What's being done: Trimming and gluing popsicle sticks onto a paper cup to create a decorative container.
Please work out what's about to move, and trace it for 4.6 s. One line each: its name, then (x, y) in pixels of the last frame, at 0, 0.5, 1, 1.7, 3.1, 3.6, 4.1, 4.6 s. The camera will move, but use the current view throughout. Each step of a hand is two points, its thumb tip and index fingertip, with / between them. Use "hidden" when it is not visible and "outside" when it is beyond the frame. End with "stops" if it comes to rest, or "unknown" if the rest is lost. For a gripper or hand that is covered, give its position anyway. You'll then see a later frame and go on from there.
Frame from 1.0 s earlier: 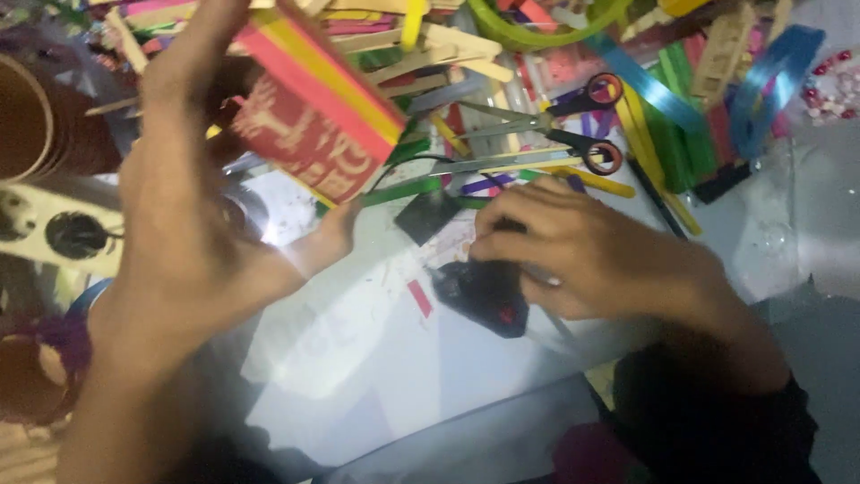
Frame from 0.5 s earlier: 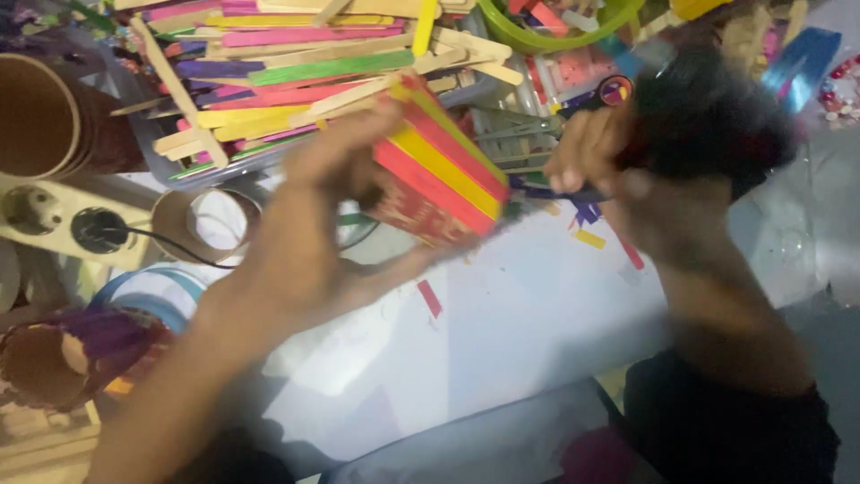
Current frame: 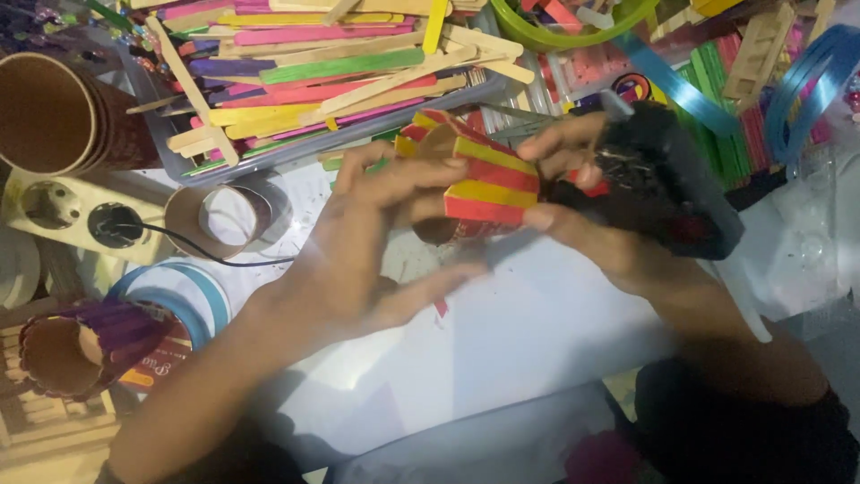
red paper cup with pink and yellow sticks: (470, 179) (459, 169) (452, 205) (485, 195) (433, 195) (456, 148) stops
black hot glue gun: (658, 181) (626, 234) (609, 228) (650, 244) (604, 230) (604, 233) (589, 248) (641, 260)
left hand: (484, 274)/(455, 172) (456, 215)/(452, 174) (442, 227)/(451, 210) (437, 205)/(448, 264) (441, 227)/(446, 201) (441, 204)/(472, 170) (448, 212)/(469, 184) (448, 224)/(468, 188)
right hand: (528, 213)/(539, 155) (578, 274)/(559, 225) (551, 246)/(543, 213) (554, 230)/(586, 184) (586, 264)/(571, 201) (566, 251)/(571, 182) (573, 216)/(655, 113) (636, 215)/(606, 273)

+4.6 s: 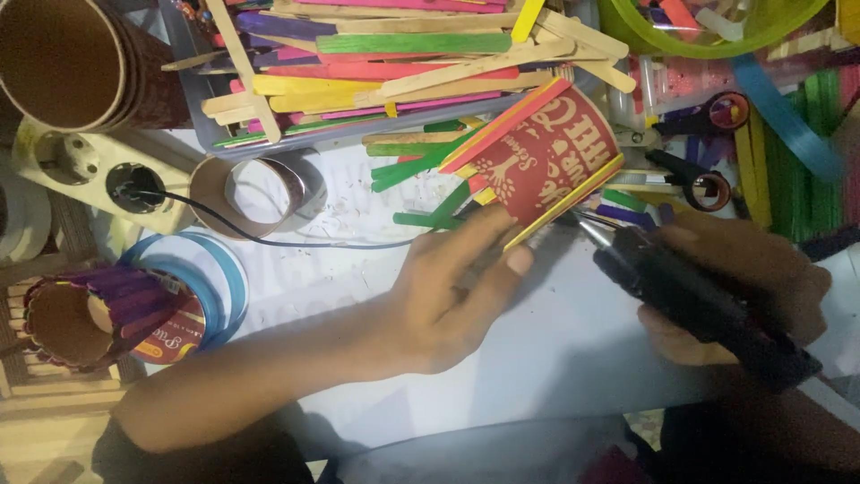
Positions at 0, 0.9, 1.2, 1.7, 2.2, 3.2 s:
red paper cup with pink and yellow sticks: (540, 159) (541, 165) (545, 169) stops
black hot glue gun: (696, 298) (653, 321) (648, 325) (649, 321) (649, 322) (664, 312)
left hand: (520, 254)/(545, 211) (521, 259)/(563, 220) (523, 266)/(553, 244) (524, 266)/(557, 244) (526, 267)/(562, 226) (518, 268)/(557, 230)
right hand: (699, 248)/(652, 305) (634, 280)/(633, 262) (615, 320)/(632, 257) (631, 320)/(629, 252) (633, 320)/(630, 267) (643, 325)/(647, 243)

